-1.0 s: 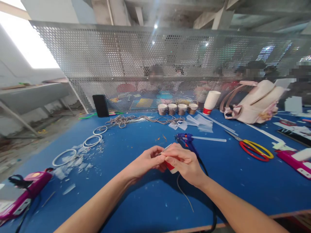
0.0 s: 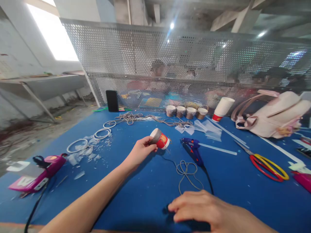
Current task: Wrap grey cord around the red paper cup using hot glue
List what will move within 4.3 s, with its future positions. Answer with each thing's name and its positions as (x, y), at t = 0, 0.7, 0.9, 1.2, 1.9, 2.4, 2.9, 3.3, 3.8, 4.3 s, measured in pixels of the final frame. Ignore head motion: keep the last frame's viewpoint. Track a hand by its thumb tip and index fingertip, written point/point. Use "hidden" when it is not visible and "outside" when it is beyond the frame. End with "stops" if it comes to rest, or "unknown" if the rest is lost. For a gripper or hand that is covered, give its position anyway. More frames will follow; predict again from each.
red paper cup with cord wrapping: (160, 139) (170, 151) (171, 153) (172, 153) (169, 147) (159, 138) (166, 147) (168, 148) stops
grey cord: (185, 171) (184, 186) (183, 188) (185, 188) (195, 174) (191, 170) stops
blue hot glue gun: (191, 148) (191, 148) (191, 148) (191, 148) (191, 148) (197, 147) (196, 146) (192, 161) (189, 163) (189, 165)
left hand: (158, 147)/(159, 145) (172, 158)/(170, 161) (172, 161)/(170, 164) (172, 160)/(169, 166) (166, 150)/(162, 155) (156, 143)/(155, 146) (163, 150)/(161, 155) (166, 153)/(163, 158) stops
right hand: (186, 231)/(174, 220) (177, 154)/(175, 157) (178, 157)/(177, 162) (179, 159)/(180, 165) (204, 168)/(200, 171) (198, 156)/(199, 154) (192, 154)/(190, 155) (186, 166)/(188, 170) (185, 169)/(186, 171) (185, 170)/(187, 172)

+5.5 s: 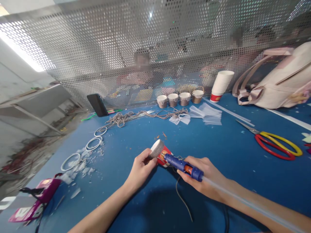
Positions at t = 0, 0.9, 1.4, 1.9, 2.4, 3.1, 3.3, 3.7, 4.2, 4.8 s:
red paper cup with cord wrapping: (161, 153) (161, 155) (161, 156) (162, 156) (163, 154) (157, 153) (157, 151) (159, 152) (167, 164) (169, 166)
grey cord: (178, 186) (178, 186) (178, 186) (178, 186) (178, 186) (178, 186) (178, 186) (178, 186) (176, 197) (175, 194)
blue hot glue gun: (185, 168) (188, 160) (188, 161) (188, 162) (183, 172) (193, 140) (191, 136) (192, 140) stops
left hand: (157, 158)/(157, 163) (158, 159)/(156, 164) (157, 159)/(157, 164) (157, 159)/(157, 164) (159, 158)/(157, 164) (151, 157)/(153, 159) (151, 155)/(152, 158) (155, 156)/(156, 160) (168, 171)/(166, 176) (169, 172)/(168, 177)
right hand: (181, 170)/(186, 173) (183, 164)/(195, 171) (183, 164)/(195, 171) (183, 167)/(194, 173) (180, 175)/(186, 178) (188, 143)/(191, 153) (186, 139)/(189, 141) (201, 155)/(208, 160) (173, 164)/(173, 172) (176, 169)/(178, 175)

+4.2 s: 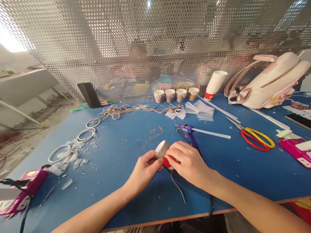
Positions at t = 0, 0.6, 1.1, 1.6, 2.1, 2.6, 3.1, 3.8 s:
red paper cup with cord wrapping: (164, 154) (166, 156) (166, 156) (165, 155) (166, 158) (166, 159) (166, 161) (166, 163)
left hand: (164, 160)/(162, 165) (165, 161)/(164, 165) (164, 162)/(162, 169) (163, 160)/(162, 167) (165, 161)/(160, 169) (163, 162)/(158, 169) (163, 162)/(157, 169) (163, 160)/(155, 168)
right hand: (169, 154)/(169, 161) (172, 158)/(173, 163) (175, 160)/(176, 167) (175, 157)/(174, 164) (175, 156)/(177, 163) (174, 156)/(177, 163) stops

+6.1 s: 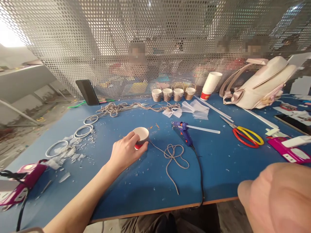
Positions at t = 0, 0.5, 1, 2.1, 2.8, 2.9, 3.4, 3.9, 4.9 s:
red paper cup with cord wrapping: (141, 138) (141, 138) (139, 136) (160, 143) (156, 140) (155, 137) (151, 135) (163, 146) (171, 155)
blue hot glue gun: (183, 131) (183, 131) (183, 131) (187, 126) (191, 135) (192, 136) (189, 133) (184, 138) (182, 141)
left hand: (146, 142)/(138, 146) (146, 143)/(138, 148) (143, 141)/(138, 146) (153, 145)/(157, 147) (150, 140)/(153, 142) (149, 139)/(151, 139) (144, 137)/(145, 139) (157, 148)/(157, 148) (170, 157)/(164, 159)

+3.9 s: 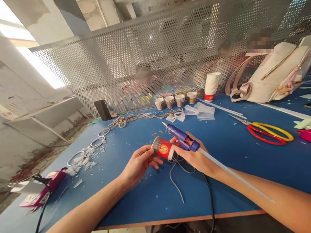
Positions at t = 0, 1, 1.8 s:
red paper cup with cord wrapping: (163, 149) (172, 157) (149, 140)
left hand: (156, 150)/(157, 151) (171, 160)/(165, 163) (149, 147)/(151, 141)
right hand: (175, 146)/(175, 142) (176, 149)/(179, 147) (182, 139)/(184, 138)

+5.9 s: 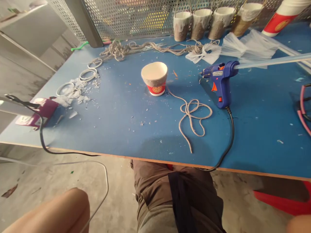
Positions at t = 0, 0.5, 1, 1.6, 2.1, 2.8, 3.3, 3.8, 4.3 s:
red paper cup with cord wrapping: (155, 79) (155, 79) (155, 79) (155, 79) (162, 75) (184, 93) (182, 90) (173, 81) (170, 85)
blue hot glue gun: (220, 80) (220, 80) (220, 80) (203, 81) (243, 63) (206, 84) (206, 92) (223, 85) (205, 101)

